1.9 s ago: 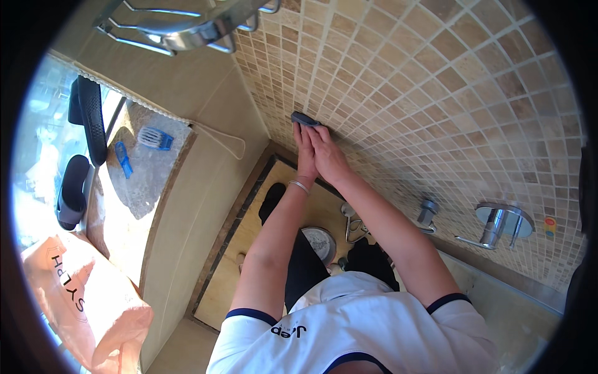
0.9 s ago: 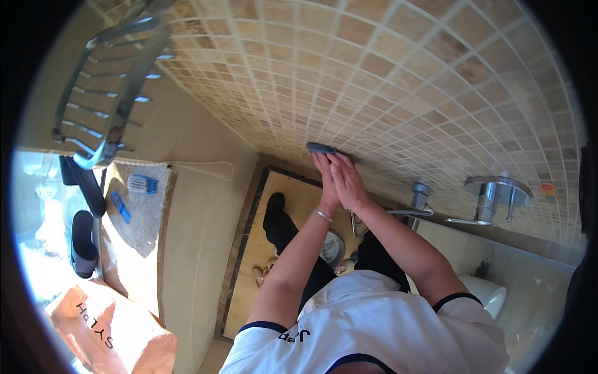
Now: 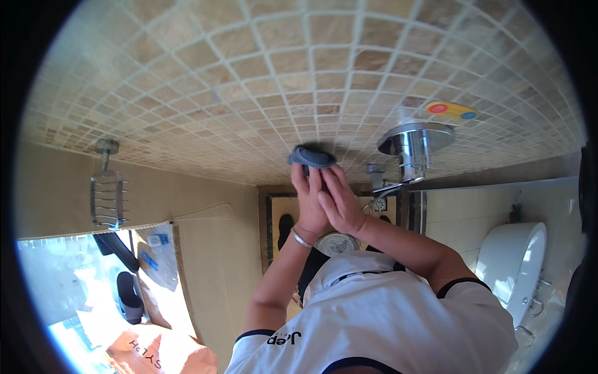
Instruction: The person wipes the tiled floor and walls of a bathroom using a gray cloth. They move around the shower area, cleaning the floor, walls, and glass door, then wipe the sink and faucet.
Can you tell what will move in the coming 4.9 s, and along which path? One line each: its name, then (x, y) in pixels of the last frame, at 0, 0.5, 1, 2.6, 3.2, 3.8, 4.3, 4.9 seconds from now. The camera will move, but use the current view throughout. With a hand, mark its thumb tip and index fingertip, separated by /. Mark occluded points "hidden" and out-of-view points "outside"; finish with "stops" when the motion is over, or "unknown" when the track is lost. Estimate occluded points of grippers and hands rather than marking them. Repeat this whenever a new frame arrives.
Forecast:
gray cloth: (312, 157) (340, 137) (406, 93) (469, 123) (495, 107) (527, 111) (445, 156) (493, 151)
left hand: (331, 180)/(314, 157) (346, 159)/(339, 132) (395, 131)/(408, 95) (453, 160)/(471, 137) (468, 149)/(491, 126) (499, 152)/(525, 132) (433, 169)/(446, 160) (476, 166)/(493, 158)
right hand: (319, 197)/(321, 163) (347, 167)/(349, 141) (413, 134)/(437, 103) (473, 143)/(488, 137) (492, 132)/(509, 129) (521, 131)/(537, 134) (445, 165)/(457, 162) (489, 154)/(504, 156)

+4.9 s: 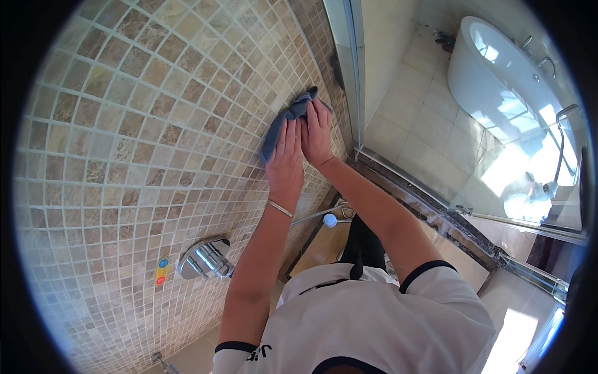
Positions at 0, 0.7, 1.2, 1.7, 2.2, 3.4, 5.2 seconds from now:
gray cloth: (292, 112) (318, 150) (290, 151) (253, 112) (270, 89) (455, 108) hidden
left hand: (299, 145)/(297, 118) (318, 168)/(319, 152) (297, 189)/(288, 168) (276, 164)/(258, 137) (288, 119)/(275, 96) (434, 113)/(441, 100) unknown
right hand: (298, 115)/(304, 96) (320, 151)/(328, 135) (293, 161)/(296, 140) (266, 129)/(265, 101) (309, 102)/(299, 80) (460, 123)/(463, 113) unknown

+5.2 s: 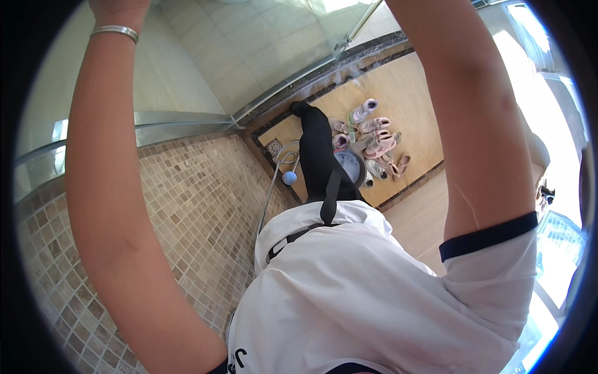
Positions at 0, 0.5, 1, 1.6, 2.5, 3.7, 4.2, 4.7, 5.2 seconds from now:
gray cloth: hidden hidden hidden outside hidden outside (256, 29) (218, 60) (148, 96)

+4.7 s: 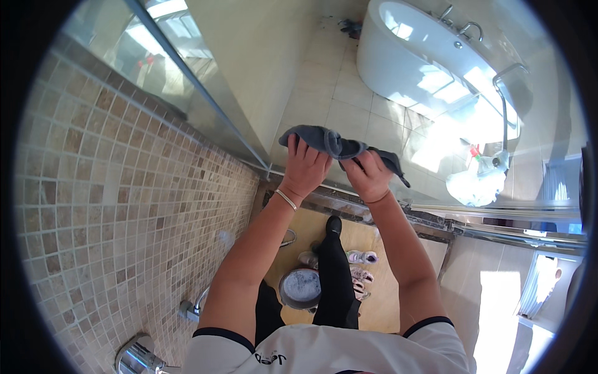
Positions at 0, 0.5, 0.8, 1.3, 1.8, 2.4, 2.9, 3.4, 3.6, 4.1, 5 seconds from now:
gray cloth: (336, 144) (264, 100) (268, 131) (242, 43) hidden hidden outside (479, 63) (455, 97) (506, 120) (533, 156)
left hand: (333, 157)/(329, 136) (286, 118)/(255, 98) (287, 145)/(263, 126) (280, 71)/(245, 40) unknown
right hand: (350, 161)/(342, 152) (281, 124)/(261, 110) (275, 148)/(263, 139) (274, 76)/(242, 46) unknown

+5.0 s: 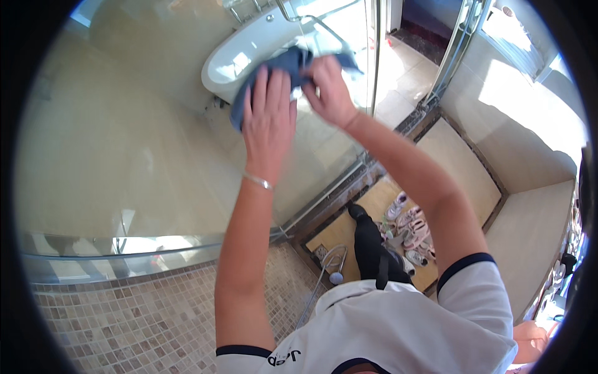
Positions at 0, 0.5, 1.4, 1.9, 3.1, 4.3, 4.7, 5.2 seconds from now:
gray cloth: (288, 65) (311, 88) (329, 97) (308, 120) (191, 155) (118, 187) (183, 218) (161, 229)
left hand: (294, 101)/(282, 73) (307, 121)/(305, 95) (325, 124)/(329, 101) (305, 144)/(303, 126) (226, 167)/(198, 166) (167, 191)/(138, 194) (207, 220)/(183, 220) (187, 231)/(163, 236)
right hand: (304, 83)/(299, 75) (321, 95)/(322, 85) (346, 99)/(346, 87) (319, 122)/(318, 114) (219, 160)/(201, 156) (143, 192)/(128, 189) (195, 220)/(177, 222) (176, 238)/(162, 240)

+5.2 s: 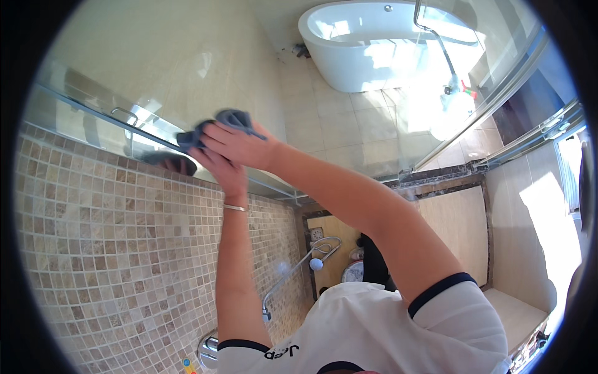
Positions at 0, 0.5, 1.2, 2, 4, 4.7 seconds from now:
gray cloth: (211, 128) (287, 54) (426, 47) (437, 66) (488, 117) (468, 66)
left hand: (236, 145)/(207, 137) (303, 97)/(274, 74) (413, 88)/(419, 58) (412, 124)/(413, 98) (494, 143)/(483, 129) (466, 85)/(468, 70)
right hand: (222, 146)/(207, 140) (312, 70)/(301, 54) (455, 59)/(461, 48) (449, 84)/(452, 77) (500, 131)/(495, 111) (474, 65)/(483, 58)

